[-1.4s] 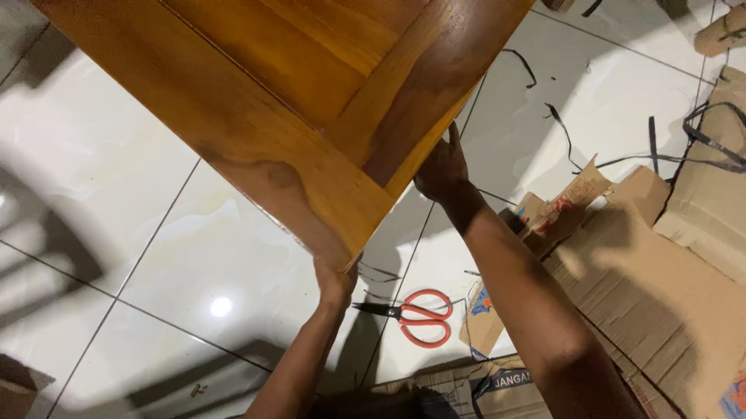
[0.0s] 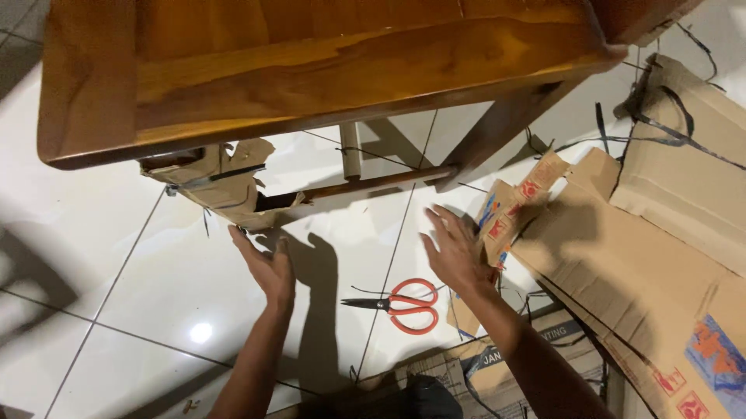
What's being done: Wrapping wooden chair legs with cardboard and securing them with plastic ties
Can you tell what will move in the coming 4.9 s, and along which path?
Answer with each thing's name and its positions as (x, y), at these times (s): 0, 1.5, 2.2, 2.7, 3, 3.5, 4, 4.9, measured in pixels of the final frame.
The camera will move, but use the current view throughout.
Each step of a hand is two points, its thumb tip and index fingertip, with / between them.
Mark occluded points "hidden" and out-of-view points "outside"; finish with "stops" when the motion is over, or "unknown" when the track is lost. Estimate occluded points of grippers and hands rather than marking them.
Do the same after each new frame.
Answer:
long folded cardboard strip: (519, 205) (355, 295) (373, 286) (372, 280) (371, 277) (376, 286) (398, 234) (368, 203)
left hand: (283, 240)/(226, 226) (350, 263)/(353, 266) (335, 257)/(310, 226) (294, 202)/(298, 174) (297, 202)/(296, 173) (299, 210)/(303, 178) (303, 205)/(303, 180) (336, 219)/(351, 194)
right hand: (424, 233)/(425, 212) (383, 318)/(389, 298) (368, 313)/(383, 278) (374, 311)/(370, 283) (379, 312)/(370, 289) (391, 331)/(384, 296) (442, 274)/(425, 229) (405, 223)/(379, 194)

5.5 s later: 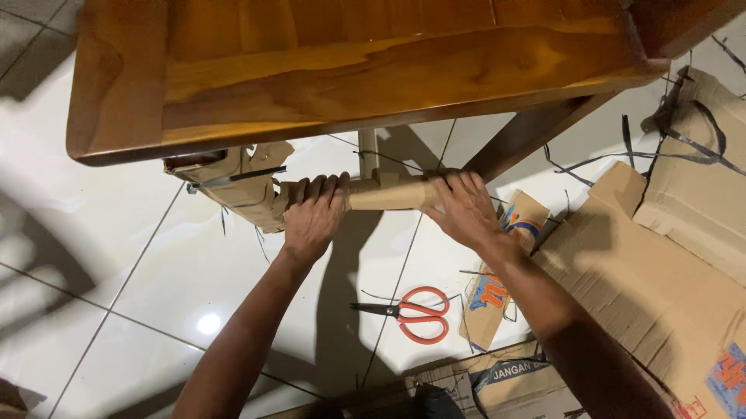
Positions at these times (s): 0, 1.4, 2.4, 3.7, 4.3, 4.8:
long folded cardboard strip: (385, 194) (376, 192) (372, 206) (373, 215) (357, 211) (364, 211)
thin black plastic tie: (387, 299) (387, 299) (387, 299) (454, 276) (444, 260) (437, 225)
left hand: (343, 203)/(344, 177) (332, 209)/(331, 189) (329, 215)/(327, 206) (359, 252)/(392, 223) (396, 202)/(393, 210) (408, 196)/(416, 202)
right hand: (424, 208)/(436, 185) (411, 188)/(435, 193) (423, 207)/(433, 214) (463, 283)/(464, 287) (449, 271)/(449, 275) (441, 228)/(437, 233)

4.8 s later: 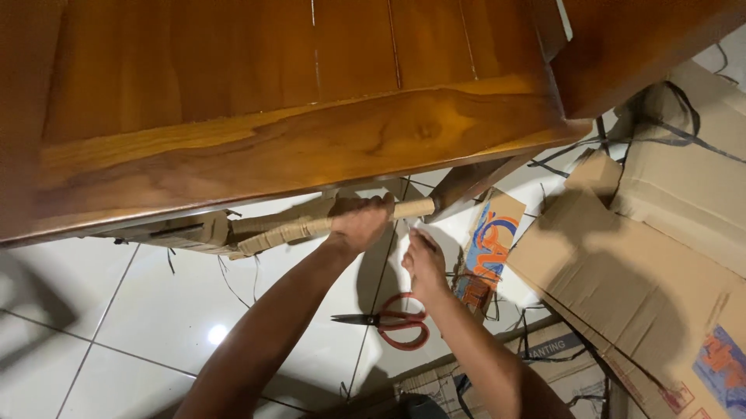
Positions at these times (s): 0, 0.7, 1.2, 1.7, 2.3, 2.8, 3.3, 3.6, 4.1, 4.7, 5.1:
thin black plastic tie: (410, 229) (400, 228) (398, 225) (399, 225) (397, 223) (402, 221) (398, 205) (401, 203) (400, 208) (403, 214) (404, 216)
left hand: (375, 205)/(383, 210) (402, 211)/(393, 195) (402, 206)/(393, 210) (400, 199)/(391, 207) (404, 203)/(391, 204) (401, 202)/(390, 194) (390, 215)/(386, 200) (391, 213)/(383, 215) (393, 213)/(397, 210) (392, 216)/(390, 208) (397, 207)/(394, 204)
right hand: (413, 233)/(409, 238) (406, 228)/(408, 226) (404, 222)/(406, 213) (399, 225)/(397, 217) (399, 224)/(398, 221) (411, 224)/(400, 229) (408, 187)/(398, 195) (414, 180)/(405, 187) (410, 182)/(405, 185) (423, 231)/(417, 228) (405, 228)/(399, 219)

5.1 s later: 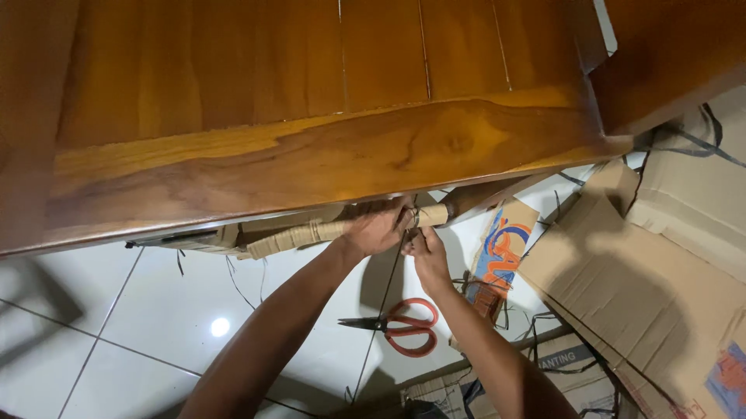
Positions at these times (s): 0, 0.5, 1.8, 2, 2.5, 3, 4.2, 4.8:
left hand: (410, 213)/(407, 210) (420, 214)/(413, 213) (408, 233)/(415, 228) (409, 236)/(413, 232) (410, 229)/(408, 231) (423, 226)/(413, 231) (417, 226)/(414, 226) (418, 224)/(419, 219)
right hand: (416, 233)/(409, 224) (422, 238)/(410, 241) (426, 233)/(416, 238) (424, 236)/(416, 240) (427, 239)/(418, 243) (427, 239)/(424, 239) (430, 223)/(441, 223) (426, 230)/(423, 223)

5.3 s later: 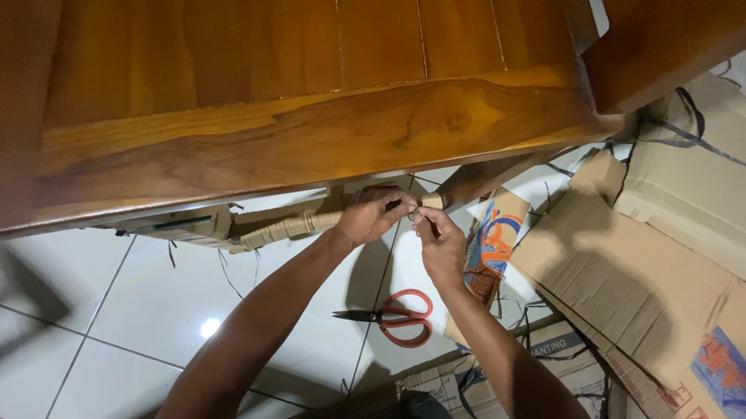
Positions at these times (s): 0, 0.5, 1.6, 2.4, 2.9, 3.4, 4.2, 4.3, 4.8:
left hand: (415, 208)/(413, 204) (421, 216)/(412, 202) (416, 213)/(419, 207) (413, 202)/(409, 201) (411, 196)/(407, 196) (399, 194)/(390, 203) (404, 198)/(400, 191) (402, 203)/(402, 192) (410, 191)/(412, 203)
right hand: (419, 219)/(418, 211) (420, 220)/(416, 211) (415, 220)/(414, 213) (418, 227)/(417, 224) (420, 234)/(409, 223) (416, 226)/(416, 234) stops

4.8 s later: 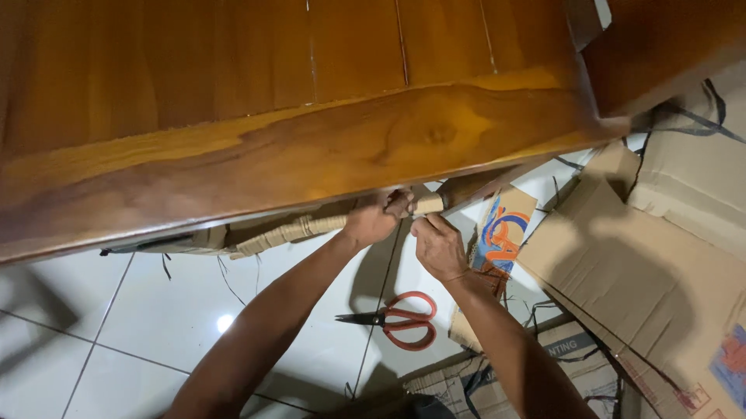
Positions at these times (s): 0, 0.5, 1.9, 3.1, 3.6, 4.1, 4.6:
left hand: (408, 193)/(412, 205) (408, 194)/(405, 195) (413, 205)/(409, 208) (409, 211)/(408, 207) (411, 212)/(405, 208) (413, 208)/(406, 211) (416, 207)/(409, 207)
right hand: (417, 225)/(417, 236) (414, 224)/(418, 235) (426, 232)/(414, 229) (416, 224)/(411, 220) (412, 224)/(409, 225) (420, 213)/(420, 211) (418, 214)/(418, 211)

